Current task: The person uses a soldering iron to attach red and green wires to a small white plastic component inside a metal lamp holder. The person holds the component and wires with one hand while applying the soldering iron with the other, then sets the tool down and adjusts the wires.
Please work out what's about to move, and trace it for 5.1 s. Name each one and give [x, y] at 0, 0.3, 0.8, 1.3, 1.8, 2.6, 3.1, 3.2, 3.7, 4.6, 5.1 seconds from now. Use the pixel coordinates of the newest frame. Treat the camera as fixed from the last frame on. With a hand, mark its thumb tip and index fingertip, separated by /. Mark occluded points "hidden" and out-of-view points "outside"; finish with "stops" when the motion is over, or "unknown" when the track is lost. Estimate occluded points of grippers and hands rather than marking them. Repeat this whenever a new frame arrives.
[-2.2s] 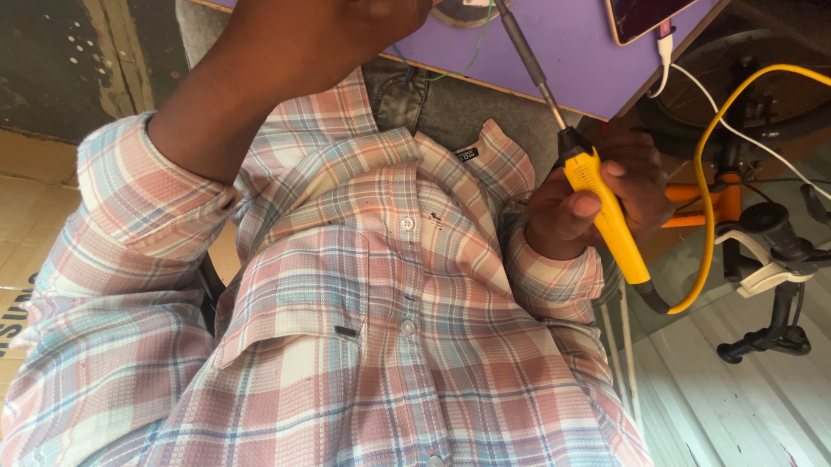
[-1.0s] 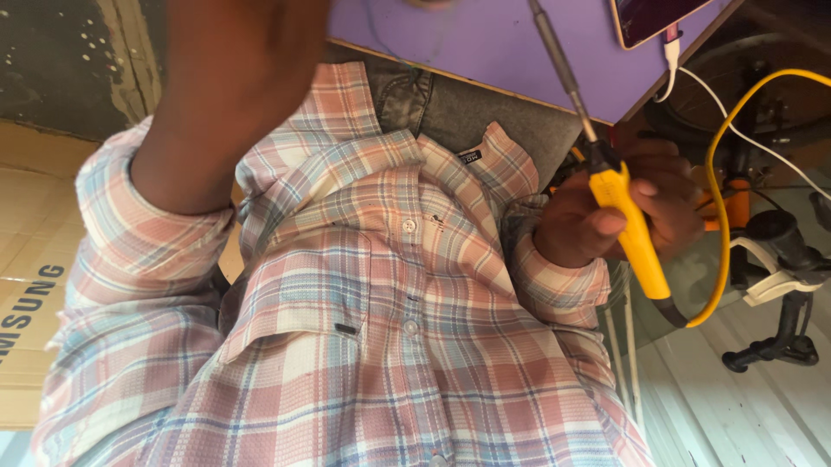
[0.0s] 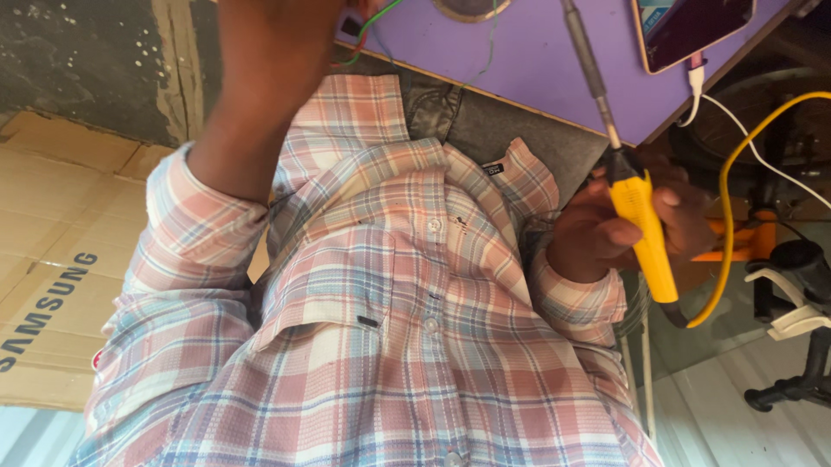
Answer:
yellow soldering iron: [630, 195] [619, 187] [613, 183] [604, 183] [588, 177] [580, 170] [586, 174] [584, 174] [608, 180] stops
twisted red and green wires: hidden [265, 19] [272, 28] [273, 26] [272, 28] [283, 27] [282, 29] [282, 28] [290, 31] [297, 28] [425, 26]
round metal lamp holder with white component: [471, 6] [471, 6] [471, 6] [471, 6] [471, 6] [471, 6] [471, 6] [471, 6] [471, 6] [482, 18] [498, 12]
right hand: [624, 235]/[671, 191] [610, 228]/[658, 185] [603, 223]/[648, 178] [598, 223]/[633, 183] [583, 214]/[618, 178] [575, 199]/[609, 166] [577, 206]/[616, 173] [578, 209]/[615, 177] [602, 223]/[636, 187] [602, 219]/[639, 183] [606, 218]/[642, 184]

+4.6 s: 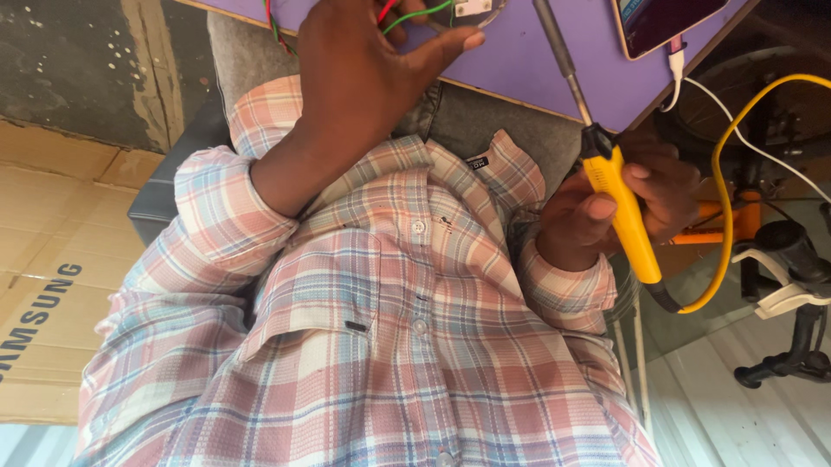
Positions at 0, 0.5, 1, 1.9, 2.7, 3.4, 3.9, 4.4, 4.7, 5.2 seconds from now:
yellow soldering iron: [602, 170] [606, 170] [604, 169] [611, 170] [618, 177] [612, 164] [569, 172] [516, 69] [497, 26] [488, 14]
twisted red and green wires: [273, 21] [408, 15] [412, 10] [407, 7] outside outside outside outside outside [271, 13]
round metal lamp holder with white component: [467, 8] [484, 2] [484, 2] [484, 2] [484, 2] [484, 2] [484, 2] [484, 2] [474, 3] outside
left hand: [476, 38]/[413, 16] [401, 22]/[393, 0] [391, 24]/[394, 3] [386, 24]/outside [394, 8]/[355, 5] [425, 12]/outside [442, 17]/outside [440, 41]/[438, 22] [434, 32]/[437, 18] [427, 46]/[426, 27]
right hand: [597, 214]/[633, 175] [601, 213]/[636, 176] [599, 213]/[635, 174] [603, 213]/[640, 170] [612, 217]/[649, 176] [615, 209]/[648, 162] [541, 196]/[558, 148] [462, 68]/[489, 76] [443, 47]/[472, 47] [434, 34]/[468, 32]

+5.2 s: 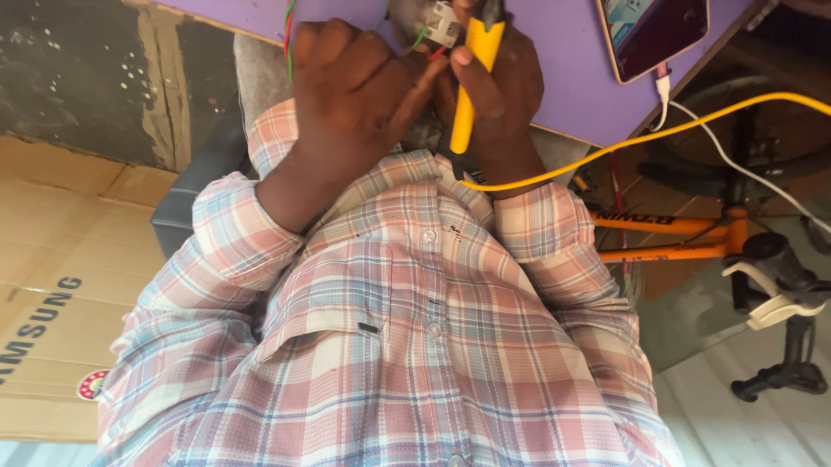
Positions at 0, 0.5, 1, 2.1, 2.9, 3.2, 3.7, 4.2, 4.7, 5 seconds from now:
yellow soldering iron: [483, 39] [495, 27] [483, 29] [470, 42] [482, 92] [472, 91] [469, 97] [501, 40] [482, 64] [474, 78]
twisted red and green wires: [288, 39] [289, 49] [281, 58] [270, 72] [276, 33] [275, 41] [281, 58] [273, 62] [259, 61] [253, 59]
round metal lamp holder with white component: [428, 19] [398, 20] [396, 20] [364, 22] [391, 26] [391, 26] [391, 26] [412, 26] [397, 28] [391, 31]
left hand: [428, 68]/[427, 50] [429, 74]/[420, 60] [424, 70]/[408, 69] [411, 77]/[384, 84] [404, 94]/[404, 75] [399, 110]/[417, 83] [424, 112]/[419, 94] [421, 81]/[402, 82] [417, 67]/[399, 59] [413, 63]/[395, 51]
right hand: [434, 56]/[465, 55] [444, 54]/[470, 37] [435, 51]/[465, 47] [414, 65]/[451, 49] [450, 110]/[471, 97] [439, 96]/[442, 126] [445, 101]/[447, 122] [451, 58]/[478, 65] [421, 60]/[446, 64] [413, 74]/[440, 81]

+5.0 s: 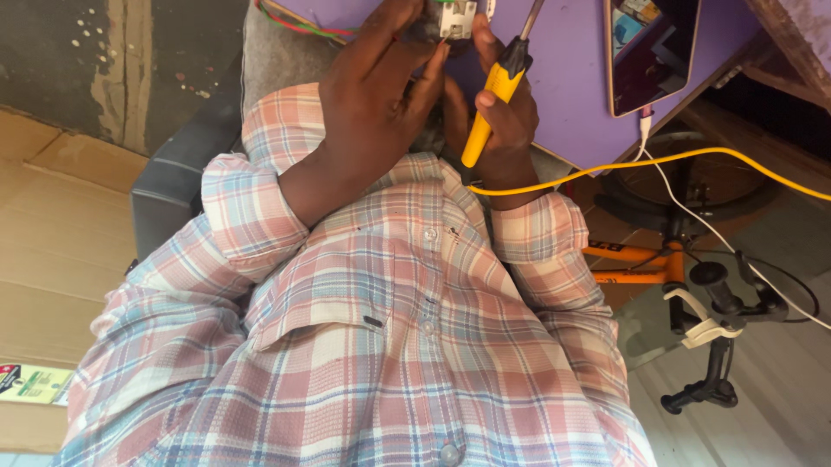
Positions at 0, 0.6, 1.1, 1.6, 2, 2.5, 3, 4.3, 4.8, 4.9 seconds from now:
yellow soldering iron: [503, 80] [474, 105] [544, 68] [565, 69] [578, 64] [555, 34] [530, 90] [592, 190] [589, 194] [574, 189]
twisted red and green wires: [279, 21] [300, 8] [317, 12] [350, 7] [343, 1] outside [337, 4] [344, 20] stops
round metal lamp holder with white component: [453, 17] [443, 15] [454, 15] [463, 6] [458, 0] [456, 8] [473, 29] [462, 30] stops
left hand: [442, 56]/[429, 41] [436, 52]/[423, 45] [445, 72]/[432, 56] [452, 99]/[442, 87] [447, 76]/[434, 66] [443, 63]/[434, 50] [454, 81]/[446, 66] [454, 70]/[439, 66] stops
right hand: [437, 67]/[476, 78] [429, 92]/[454, 105] [470, 73]/[519, 80] [467, 81]/[542, 84] [496, 41]/[541, 65] [479, 33]/[520, 39] [461, 68]/[501, 91] [570, 213]/[620, 173] [575, 226]/[600, 189] [563, 220]/[590, 183]

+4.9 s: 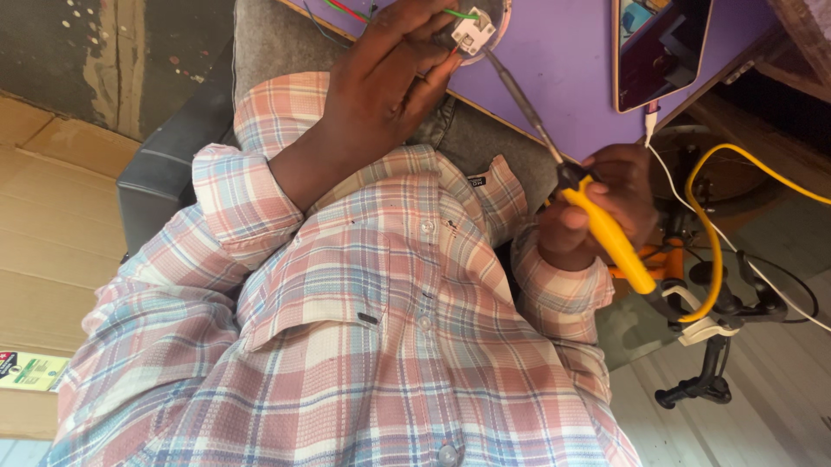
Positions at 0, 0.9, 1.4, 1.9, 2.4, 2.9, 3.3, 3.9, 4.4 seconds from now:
twisted red and green wires: [343, 9] [342, 5] outside outside outside outside outside outside outside
round metal lamp holder with white component: [471, 26] [482, 26] [483, 25] [485, 11] [487, 18] [491, 16] stops
left hand: [456, 62]/[442, 57] [469, 68]/[452, 57] [469, 66]/[453, 55] [466, 63]/[456, 49] [467, 68]/[459, 55] [468, 66]/[461, 52] [469, 66]/[461, 55] stops
right hand: [567, 225]/[595, 186] [573, 209]/[596, 175] [568, 202]/[596, 168] [566, 204]/[590, 172] [570, 199]/[595, 169] [570, 199]/[594, 172] [570, 196]/[597, 171] [579, 200]/[601, 171] [582, 194]/[604, 165]

